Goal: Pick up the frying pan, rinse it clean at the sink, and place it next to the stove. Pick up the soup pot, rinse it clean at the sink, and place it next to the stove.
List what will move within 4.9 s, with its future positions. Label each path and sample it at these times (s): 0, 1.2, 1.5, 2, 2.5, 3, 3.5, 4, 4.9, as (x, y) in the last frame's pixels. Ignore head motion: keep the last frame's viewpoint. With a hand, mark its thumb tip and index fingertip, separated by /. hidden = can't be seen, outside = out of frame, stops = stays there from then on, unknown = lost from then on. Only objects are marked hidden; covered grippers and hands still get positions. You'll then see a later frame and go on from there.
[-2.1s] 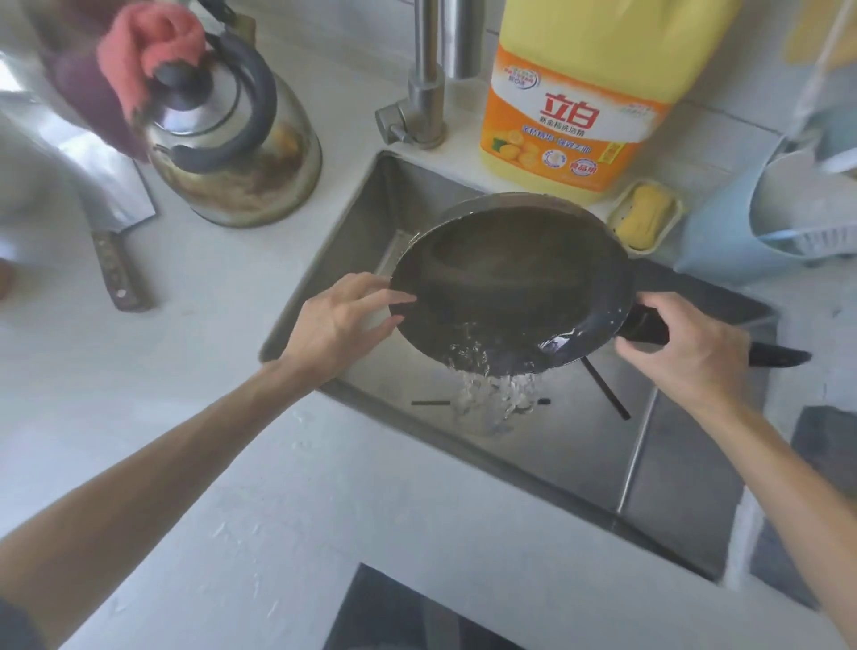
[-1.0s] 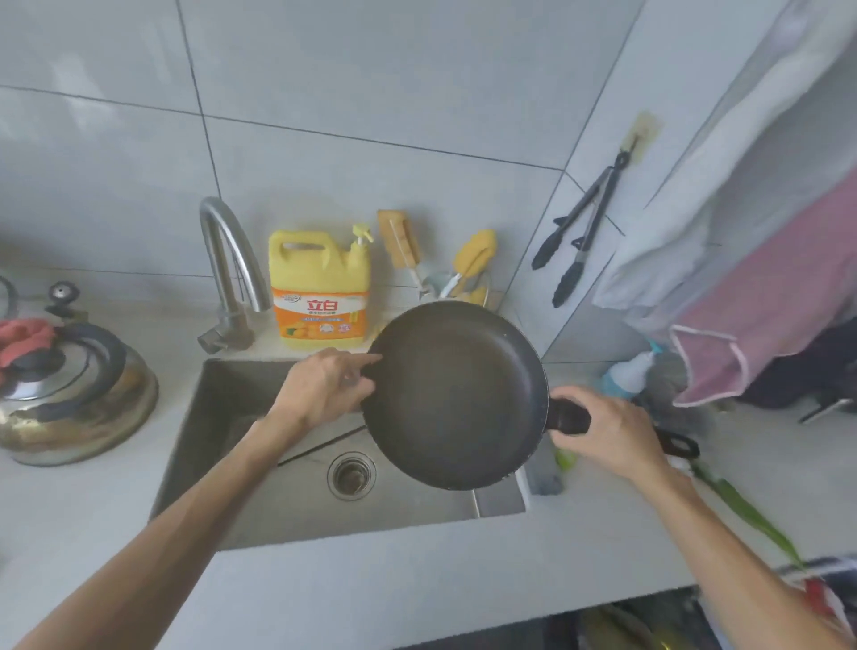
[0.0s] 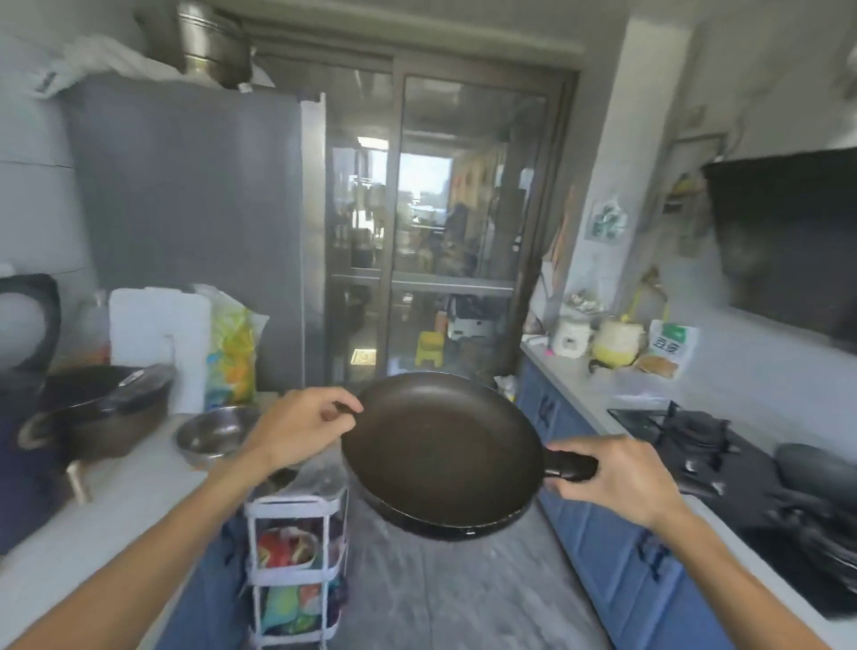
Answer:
black frying pan: (443, 453) (586, 327) (607, 341) (601, 376) (600, 381) (581, 357) (581, 357) (581, 357) hidden
left hand: (353, 421)/(367, 417) (557, 318)/(564, 318) (582, 333)/(587, 334) (583, 368)/(589, 372) (585, 375)/(591, 378) (571, 352)/(577, 354) (549, 244)/(551, 251) (541, 219)/(544, 221) (596, 241)/(597, 250)
right hand: (554, 493)/(538, 457) (618, 346)/(627, 341) (630, 365)/(639, 361) (611, 396)/(621, 398) (610, 400)/(621, 402) (586, 376)/(609, 374) (577, 262)/(591, 259) (572, 234)/(583, 227) (587, 256)/(601, 250)

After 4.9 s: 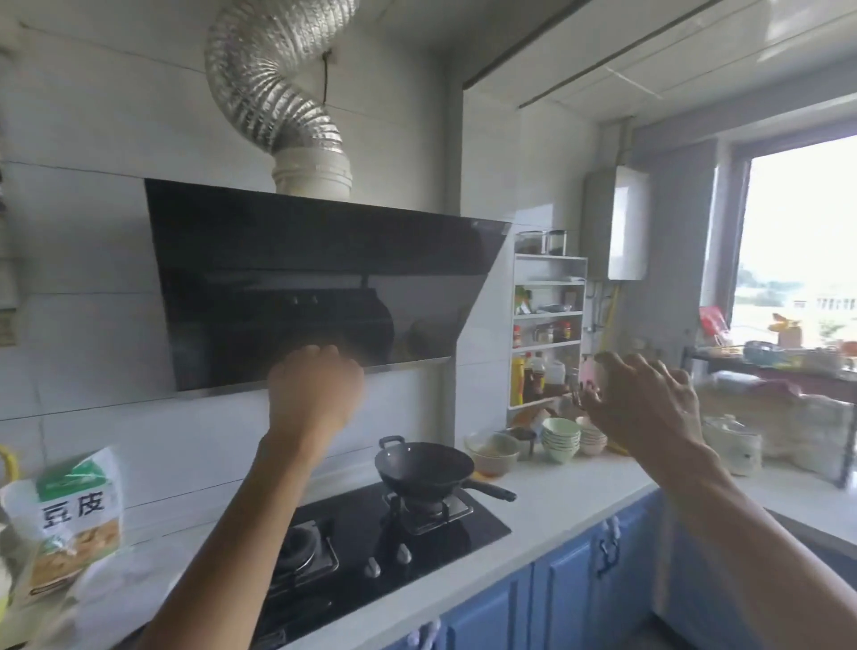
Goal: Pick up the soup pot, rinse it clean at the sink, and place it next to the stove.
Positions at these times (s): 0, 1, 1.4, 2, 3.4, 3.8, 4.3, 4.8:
left hand: (340, 360)/(329, 378) (770, 361)/(754, 356) (854, 402)/(831, 391) outside outside outside outside outside
right hand: (585, 383)/(597, 362) outside outside outside outside outside outside outside

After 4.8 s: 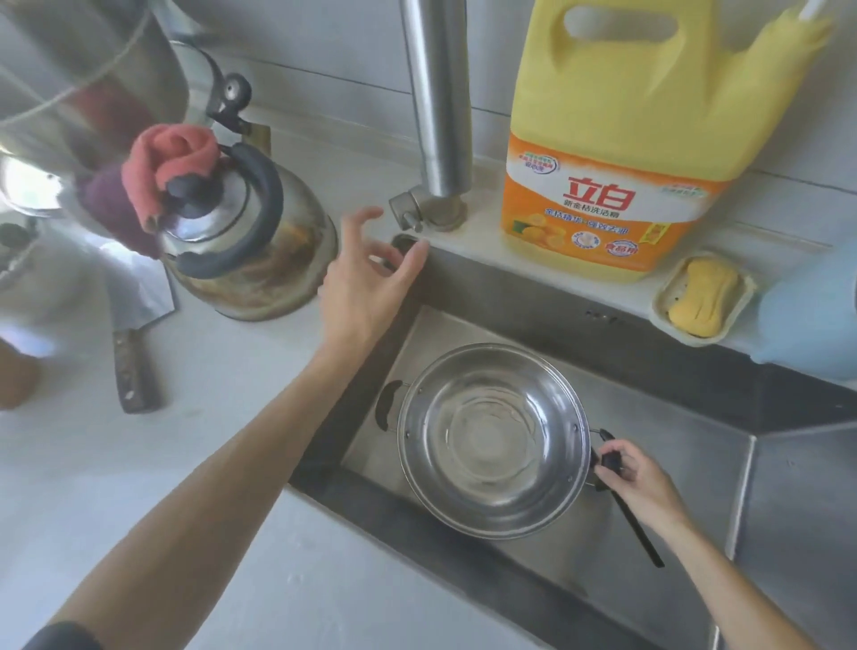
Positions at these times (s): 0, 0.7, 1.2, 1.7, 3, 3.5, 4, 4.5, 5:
two-handled steel soup pot: (493, 440) (492, 437) (492, 433) (496, 426) (507, 384) (499, 444) (489, 418) (509, 417) (483, 436)
left hand: (424, 243)/(393, 220) (408, 343)/(410, 325) (392, 384)/(405, 383) (378, 474)/(380, 475) (368, 389)/(382, 389) (370, 467)/(371, 467) (394, 394)/(418, 381) (388, 465)/(392, 460) (395, 388)/(409, 378)
right hand: (597, 475)/(595, 460) (597, 458)/(595, 446) (588, 473)/(585, 460) (604, 373)/(591, 359) (608, 447)/(610, 432) (613, 412)/(600, 397) (572, 447)/(575, 436) (628, 406)/(619, 395) (574, 480)/(569, 469)

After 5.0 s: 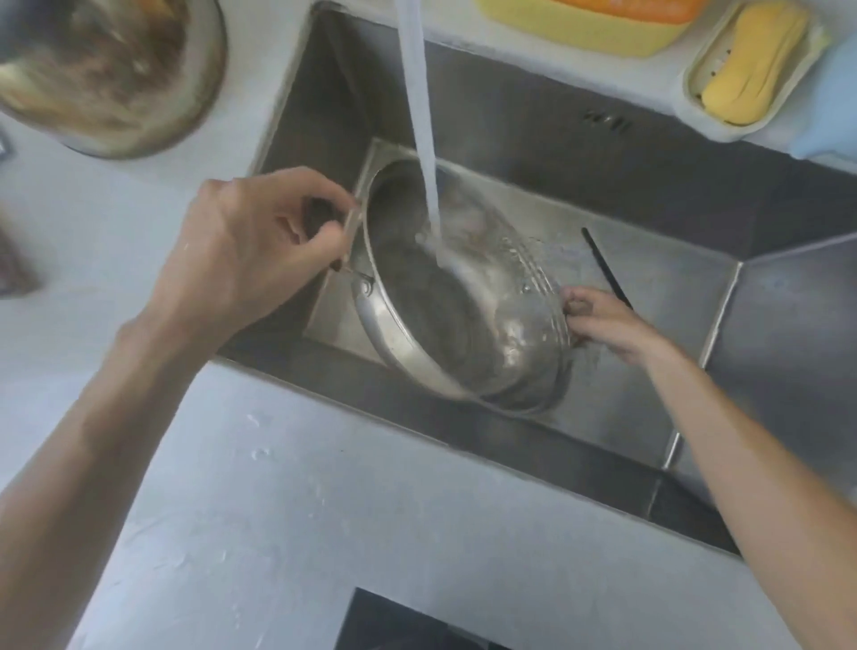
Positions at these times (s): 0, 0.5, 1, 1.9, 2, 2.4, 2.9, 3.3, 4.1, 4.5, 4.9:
two-handled steel soup pot: (458, 285) (498, 232) (460, 290) (509, 225) (517, 248) (517, 240) (464, 264) (465, 254) (465, 253) (464, 203) (461, 224)
left hand: (335, 222)/(354, 209) (350, 288)/(330, 272) (299, 218)/(308, 180) (351, 257)/(346, 240) (354, 262)/(363, 242) (354, 230)/(366, 221) (297, 155)/(327, 148) (329, 289)/(335, 278) (305, 234)/(320, 228) (324, 279)/(338, 261) (299, 201)/(325, 196)
right hand: (556, 324)/(552, 313) (662, 233)/(655, 219) (562, 298)/(557, 293) (659, 263)/(670, 261) (679, 256)/(683, 271) (673, 254)/(683, 219) (557, 315)/(540, 314) (614, 216)/(592, 198) (584, 246)/(567, 254) (643, 167)/(648, 144) (560, 274)/(565, 259)

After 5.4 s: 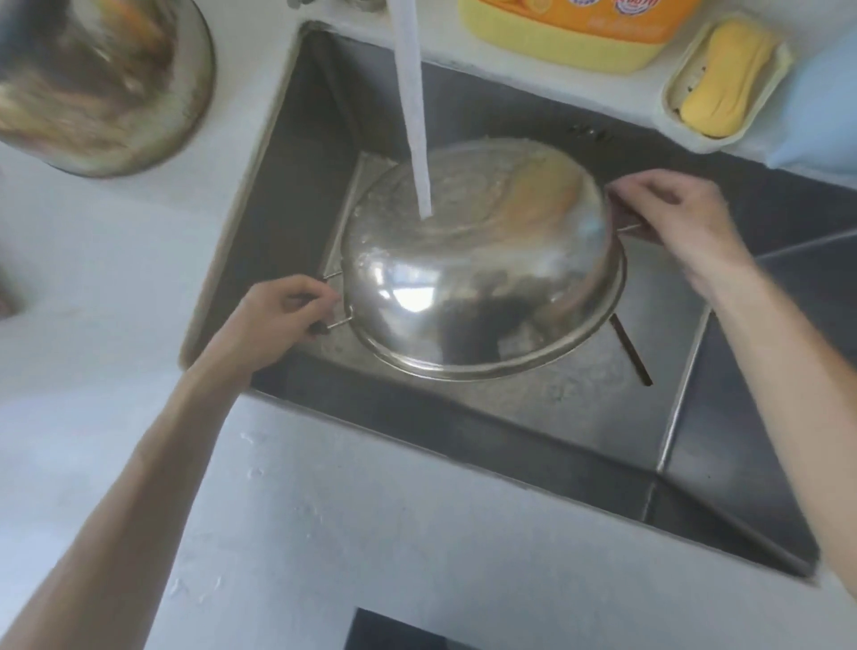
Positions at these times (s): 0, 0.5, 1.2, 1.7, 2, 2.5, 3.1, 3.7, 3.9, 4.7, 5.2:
two-handled steel soup pot: (482, 259) (468, 205) (480, 240) (485, 268) (479, 266) (475, 294) (475, 296) (476, 289) (483, 289) (726, 134) hidden
left hand: (331, 302)/(340, 304) (290, 250)/(290, 247) (331, 276)/(310, 274) (327, 268)/(345, 248) (341, 284)/(354, 274) (347, 273)/(337, 259) outside/(310, 22) (355, 290)/(375, 273) (357, 280)/(377, 265) (337, 177)/(326, 194) unknown
right hand: (617, 181)/(607, 185) (610, 227)/(613, 221) (624, 242)/(620, 224) (624, 277)/(616, 258) (602, 302)/(603, 276) (590, 307)/(584, 285) (591, 306)/(583, 288) (596, 302)/(581, 280) (599, 307)/(585, 283) outside unknown

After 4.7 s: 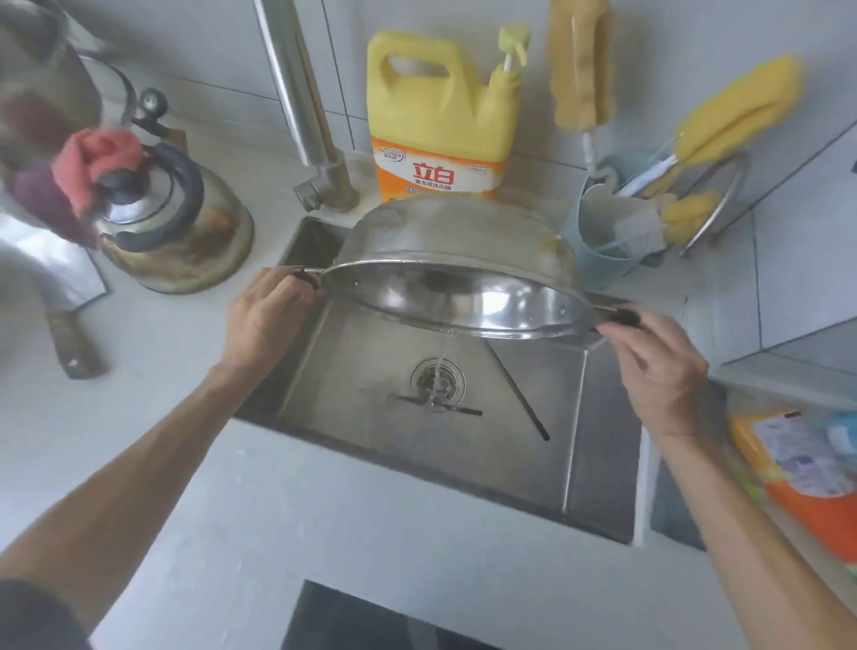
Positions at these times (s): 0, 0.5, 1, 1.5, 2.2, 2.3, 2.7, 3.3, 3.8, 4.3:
two-handled steel soup pot: (455, 268) (585, 325) outside hidden hidden hidden hidden hidden hidden hidden
left hand: (310, 286)/(304, 292) (383, 251)/(406, 240) (714, 297)/(774, 279) unknown
right hand: (615, 326)/(607, 321) (782, 411)/(787, 392) unknown

